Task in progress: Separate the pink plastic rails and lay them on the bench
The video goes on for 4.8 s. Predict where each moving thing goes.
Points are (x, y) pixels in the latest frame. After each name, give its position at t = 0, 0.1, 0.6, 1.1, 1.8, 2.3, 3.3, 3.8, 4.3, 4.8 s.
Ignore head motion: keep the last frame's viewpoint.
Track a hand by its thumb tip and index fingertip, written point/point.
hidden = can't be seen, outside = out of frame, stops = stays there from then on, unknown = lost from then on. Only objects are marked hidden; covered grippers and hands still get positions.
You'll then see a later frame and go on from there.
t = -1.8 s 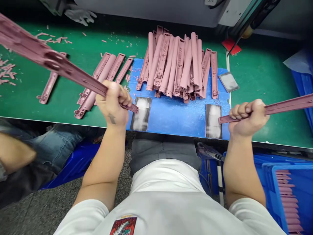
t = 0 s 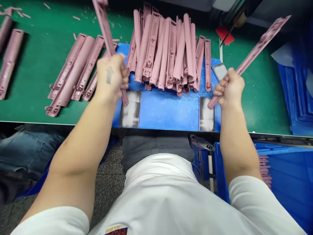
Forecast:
pink plastic rail: (108, 42) (102, 49) (104, 45) (119, 50) (88, 31) (91, 44) (87, 45) (68, 45) (100, 38) hidden
pink plastic rail: (248, 60) (242, 65) (242, 63) (230, 68) (263, 58) (271, 68) (271, 75) (266, 69) (244, 62) (266, 136)
left hand: (122, 60)/(116, 71) (125, 60)/(116, 72) (125, 57)/(118, 72) (134, 63)/(123, 77) (114, 46)/(113, 66) (112, 59)/(112, 82) (116, 63)/(118, 90) (117, 60)/(120, 88) (123, 57)/(121, 85) unknown
right hand: (225, 65)/(224, 85) (224, 66)/(223, 85) (219, 65)/(220, 85) (212, 69)/(217, 87) (238, 60)/(228, 81) (253, 74)/(232, 95) (243, 77)/(225, 95) (238, 72)/(222, 91) (223, 74)/(219, 93) (262, 123)/(237, 115)

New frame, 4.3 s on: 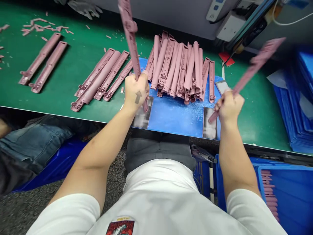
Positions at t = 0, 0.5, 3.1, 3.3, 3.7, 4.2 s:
pink plastic rail: (245, 78) (265, 139) hidden hidden hidden hidden
pink plastic rail: (94, 72) (94, 72) (72, 72) (26, 55) (96, 81) (118, 66)
pink plastic rail: (101, 77) (101, 77) (193, 101) (223, 111) (262, 111) (264, 98)
right hand: (227, 86)/(223, 102) (261, 128)/(239, 121) (181, 120)/(188, 118) (209, 112)/(212, 118) (245, 101)/(240, 113) (261, 90)/(249, 108)

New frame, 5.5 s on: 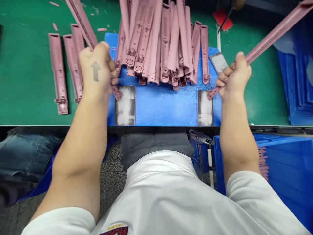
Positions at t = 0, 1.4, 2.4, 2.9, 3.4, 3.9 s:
pink plastic rail: (88, 33) (72, 25) (60, 150) (57, 144) (68, 162) (84, 152)
pink plastic rail: (259, 49) (266, 45) (266, 142) (261, 135) (256, 150) (235, 132)
left hand: (102, 51)/(99, 64) (90, 43)/(93, 60) (101, 102)/(103, 118) (107, 99)/(101, 122) (111, 124)/(110, 138) (120, 102)/(116, 116)
right hand: (238, 54)/(232, 74) (248, 45)/(235, 72) (239, 107)/(225, 117) (240, 109)/(224, 119) (234, 125)/(218, 126) (220, 108)/(210, 110)

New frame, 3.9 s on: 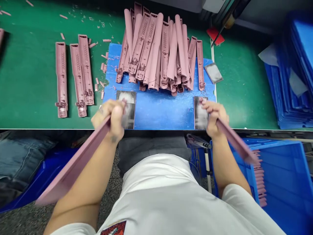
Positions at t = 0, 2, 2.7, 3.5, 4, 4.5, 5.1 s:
pink plastic rail: (86, 151) (56, 60) (69, 67) (99, 57) (102, 47) (100, 38) (80, 34)
pink plastic rail: (230, 134) (262, 84) (264, 85) (226, 72) (228, 65) (231, 62) (261, 60)
left hand: (123, 104)/(118, 117) (94, 57)/(95, 85) (85, 67)/(84, 86) (113, 65)/(104, 70) (112, 58)/(106, 59) (113, 52)/(105, 58) (110, 48)/(109, 71)
right hand: (215, 112)/(207, 113) (258, 78)/(237, 94) (263, 82)/(239, 98) (221, 62)/(218, 82) (220, 65)/(217, 77) (223, 60)/(218, 75) (240, 67)/(222, 85)

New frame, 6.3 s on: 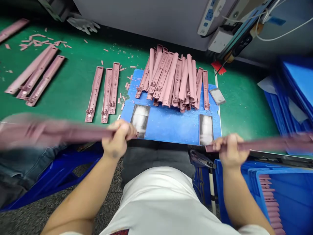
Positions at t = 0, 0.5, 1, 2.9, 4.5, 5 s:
pink plastic rail: (73, 134) (112, 180) (111, 130) hidden hidden hidden
pink plastic rail: (259, 144) (244, 188) (240, 134) hidden hidden hidden
pink plastic rail: (94, 94) (94, 94) (94, 94) (83, 84) (134, 101) (162, 104)
pink plastic rail: (114, 88) (114, 88) (114, 88) (117, 87) (247, 116) (247, 114)
left hand: (132, 121)/(125, 137) (135, 150)/(134, 155) (139, 114)/(139, 123) (90, 98)/(89, 98) (149, 113)/(139, 128) (158, 114)/(145, 129)
right hand: (224, 135)/(218, 145) (221, 158)/(212, 152) (225, 121)/(214, 122) (109, 90)/(118, 90) (211, 125)/(197, 131) (206, 120)/(201, 128)

